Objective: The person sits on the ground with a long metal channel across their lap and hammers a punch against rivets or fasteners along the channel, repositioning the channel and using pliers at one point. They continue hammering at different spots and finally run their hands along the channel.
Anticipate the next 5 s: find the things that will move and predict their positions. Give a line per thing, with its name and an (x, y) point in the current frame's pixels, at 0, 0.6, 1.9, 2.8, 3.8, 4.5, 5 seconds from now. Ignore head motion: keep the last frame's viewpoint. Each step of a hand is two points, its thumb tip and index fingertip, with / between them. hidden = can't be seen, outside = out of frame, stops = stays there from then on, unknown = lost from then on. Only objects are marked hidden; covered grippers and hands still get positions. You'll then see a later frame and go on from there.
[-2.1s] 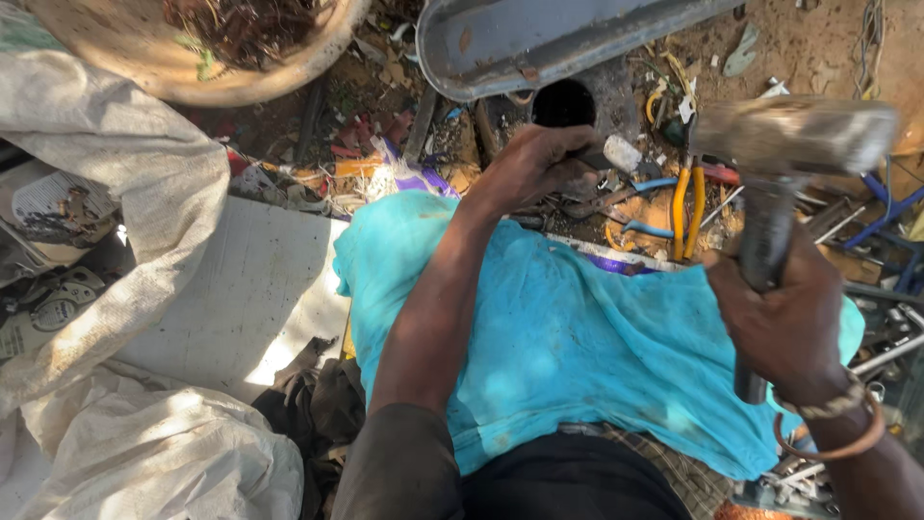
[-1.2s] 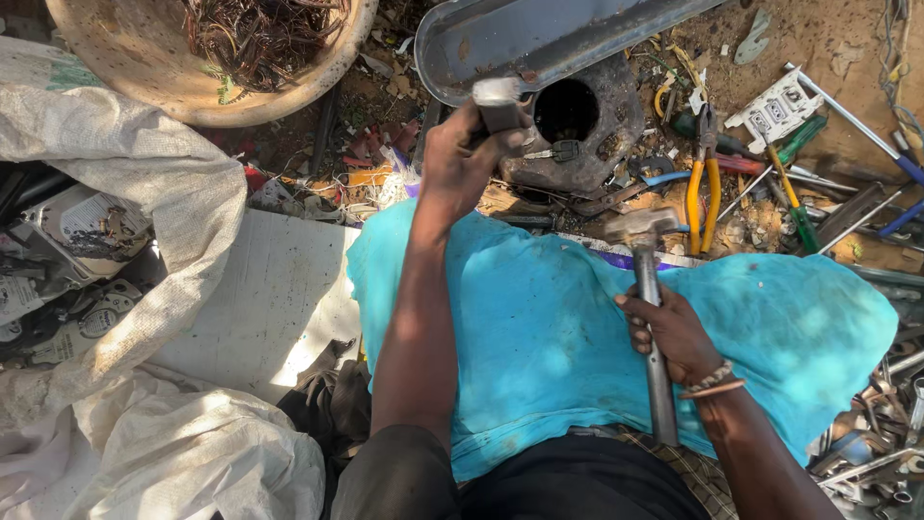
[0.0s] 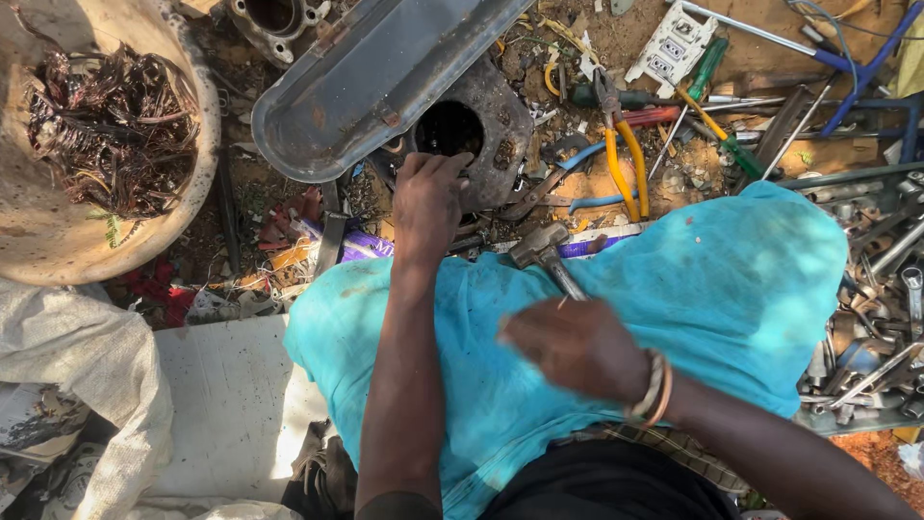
yellow-handled pliers: (621, 144) outside (535, 15) (567, 57) (581, 105) (597, 127) (625, 129)
small black plug with metal pins: (462, 181) (423, 31) outside (534, 23) (537, 78) (547, 119) (582, 119)
left hand: (457, 188)/(468, 158) (423, 37)/(409, 16) outside (537, 37)/(522, 42) (538, 90)/(521, 87) (530, 99)/(548, 124) (567, 110)/(570, 123)
right hand: (525, 342)/(518, 330) (591, 38)/(599, 22) (536, 44)/(535, 68) (549, 98)/(548, 91) (578, 123)/(569, 97) (578, 154)/(593, 149) (607, 137)/(625, 123)

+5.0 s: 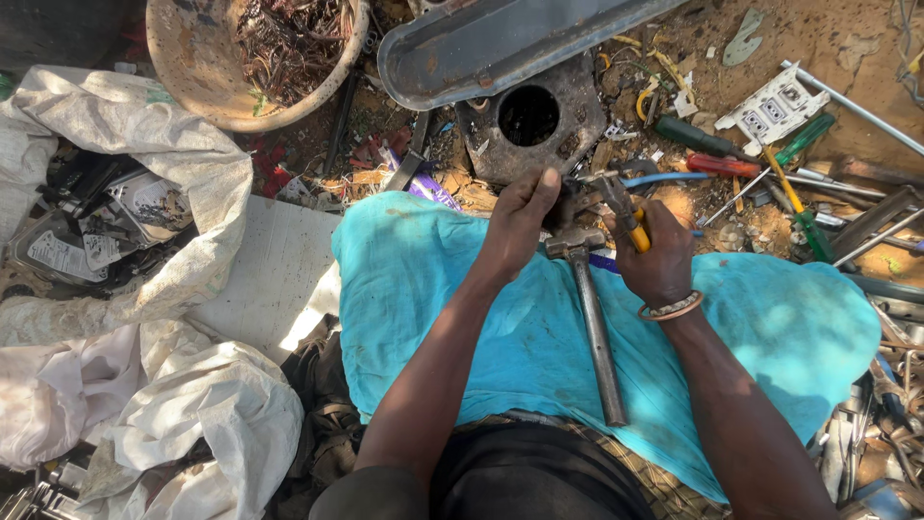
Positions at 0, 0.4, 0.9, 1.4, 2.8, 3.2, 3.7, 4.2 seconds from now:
steel hammer: (593, 321) (593, 321) (593, 321) (593, 321) (641, 320) (631, 309) (633, 300) (643, 310)
yellow-handled pliers: (627, 217) (641, 213) (645, 215) (668, 204) (736, 208) stops
flat steel chisel: (404, 170) (404, 170) (404, 170) (404, 170) (386, 127) (545, 123) (547, 121) (557, 130)
small black plug with metal pins: (572, 189) (583, 175) (611, 187) (541, 169) hidden hidden hidden hidden
left hand: (558, 175)/(564, 189) (579, 198)/(582, 169) (607, 185)/(608, 206) (555, 175)/(542, 172) (420, 120)/(421, 106) (575, 142)/(571, 113) (571, 138)/(572, 113) (581, 147)/(582, 120)
right hand: (608, 218)/(632, 211) (617, 216)/(640, 217) (623, 224)/(637, 234) (661, 221)/(674, 213) (660, 291)/(646, 286) (663, 278)/(644, 281) (667, 272)/(635, 271) (672, 279)/(641, 276)

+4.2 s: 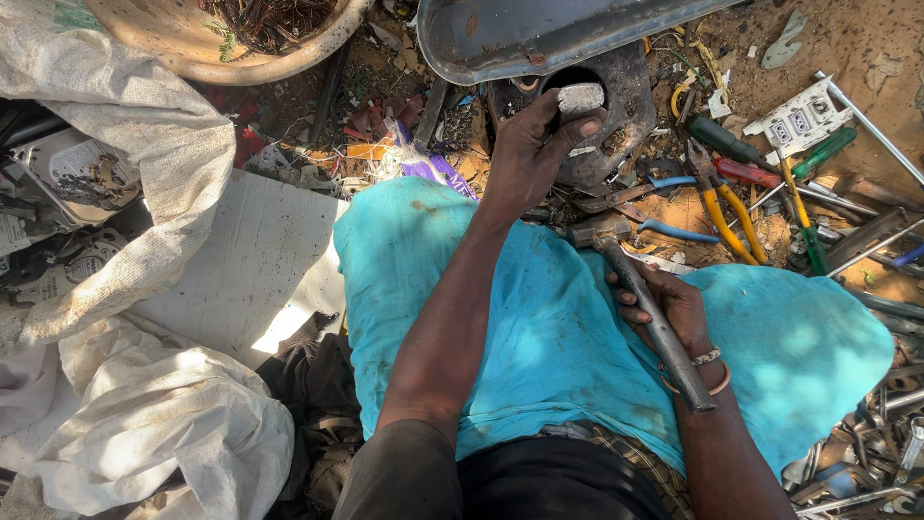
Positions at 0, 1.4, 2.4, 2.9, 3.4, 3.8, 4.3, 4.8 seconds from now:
steel hammer: (645, 311) (860, 371) (699, 223) (619, 292) (610, 312) stops
yellow-handled pliers: (719, 198) (719, 198) (719, 198) (719, 198) (701, 181) (709, 172) (625, 194) (626, 185)
flat steel chisel: (575, 107) (597, 124) (564, 136) (436, 131) (453, 158) stops
small black plug with metal pins: hidden hidden hidden (561, 146) (554, 138) (556, 131) (580, 134) (580, 140)
left hand: (592, 127)/(593, 96) (572, 149)/(585, 110) (569, 148)/(575, 116) (429, 142)/(425, 126) (556, 159)/(554, 123) (565, 140)/(560, 124) (570, 135)/(576, 130) (561, 119)/(588, 137)
right hand: (653, 268)/(620, 262) (870, 257)/(889, 203) (658, 245)/(675, 228) (602, 278)/(592, 280) (688, 214)/(723, 181) (701, 198)/(713, 181) (611, 207)/(618, 182) (608, 191)/(625, 189)

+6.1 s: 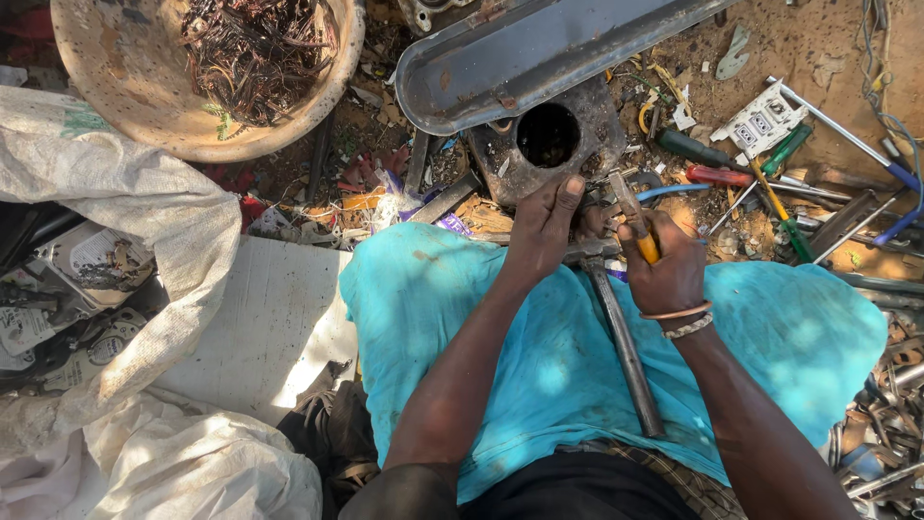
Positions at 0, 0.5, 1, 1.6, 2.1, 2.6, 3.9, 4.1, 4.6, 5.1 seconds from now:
yellow-handled pliers: (637, 224) (656, 243) (662, 237) (708, 223) (698, 274) (628, 297) (747, 172) (755, 165) (753, 169) (751, 175)
small black plug with metal pins: (592, 192) (611, 225) (626, 203) (617, 215) hidden hidden hidden hidden hidden hidden
round steel punch: (510, 238) (510, 238) (510, 238) (510, 238) (510, 238) (510, 238) (510, 238) (510, 238) (510, 238) (563, 231)
left hand: (582, 184)/(589, 199) (600, 188)/(601, 239) (630, 215)/(621, 204) (604, 195)/(631, 207) (382, 308)/(356, 294) (572, 317)/(552, 279) (424, 178)/(409, 156) (413, 106)/(389, 95) (346, 151)/(353, 163) (537, 230)/(536, 231)
right hand: (619, 227)/(634, 218) (641, 232)/(653, 218) (638, 235)/(653, 242) (679, 228)/(675, 234) (672, 260)/(673, 273) (607, 306)/(610, 302) (718, 198)/(759, 176) (724, 198)/(776, 165) (728, 192)/(757, 176) (717, 200)/(729, 197)

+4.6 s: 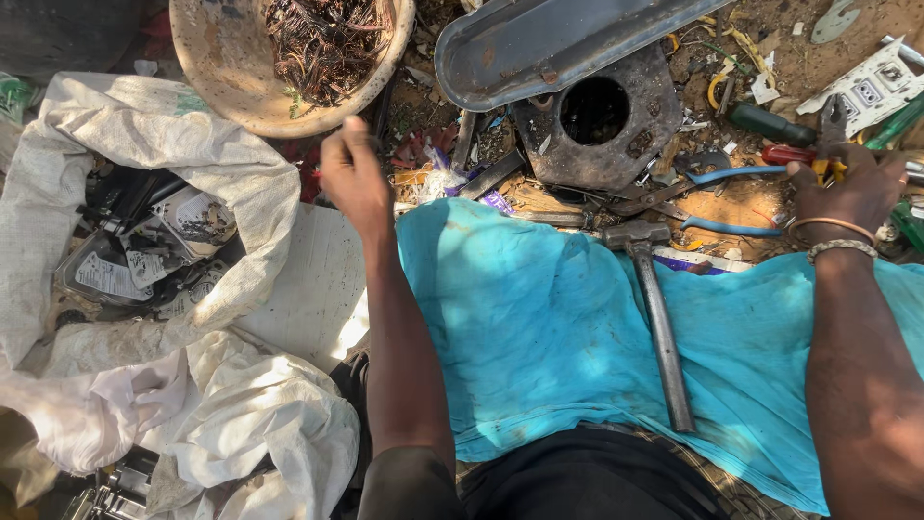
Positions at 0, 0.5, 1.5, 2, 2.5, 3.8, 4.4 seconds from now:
long grey metal channel: (580, 38) (580, 38) (580, 38) (664, 18) (685, 63) (687, 54) (689, 41)
round steel punch: (553, 220) (607, 215) (737, 203) (764, 189) (749, 203) (741, 220) (744, 190)
left hand: (371, 127)/(382, 138) (570, 211)/(570, 212) (459, 83)/(424, 73) (474, 115)/(454, 79) (503, 157)/(487, 103) (529, 134)/(492, 84) (521, 125)/(508, 99)
right hand: (796, 179)/(834, 160) (778, 187)/(793, 183) (725, 194)/(732, 162) (733, 199)/(775, 161) (714, 212)/(762, 169) (585, 316)/(591, 287) (709, 237)/(727, 206)

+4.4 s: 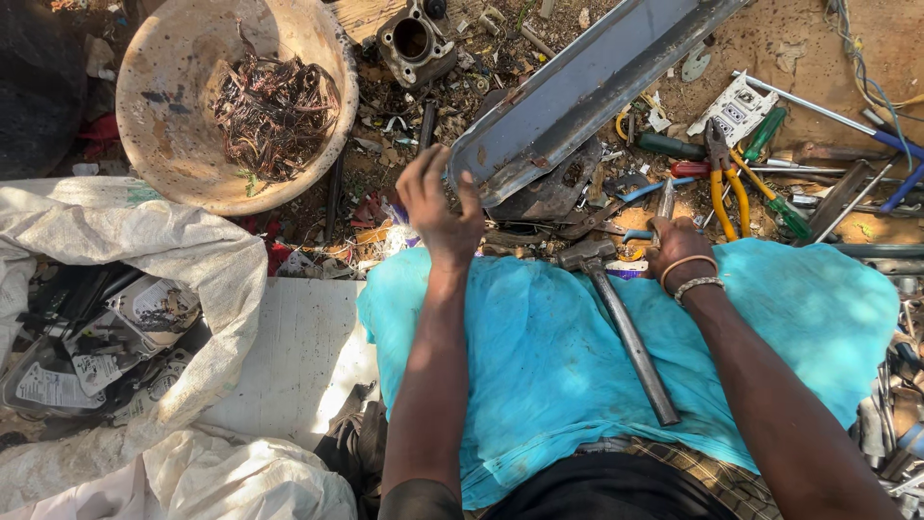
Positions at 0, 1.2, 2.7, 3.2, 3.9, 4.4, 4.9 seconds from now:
steel hammer: (621, 321) (602, 281) (622, 290) (616, 290) stops
long grey metal channel: (592, 90) (608, 80) (610, 80) (628, 85) (621, 92) stops
round steel punch: (664, 205) (518, 93) (539, 100) (547, 122) (553, 128) stops
left hand: (467, 174)/(453, 154) (536, 121)/(529, 81) (558, 123)/(540, 90) (560, 146)/(546, 109) (568, 148)/(556, 115) (567, 151)/(560, 116) (569, 156)/(559, 121)
right hand: (647, 250)/(654, 222) (616, 333)/(629, 305) (618, 306)/(604, 282) (615, 304)/(601, 283) (611, 304)/(597, 285) (610, 306)/(598, 284) (612, 304)/(601, 290)

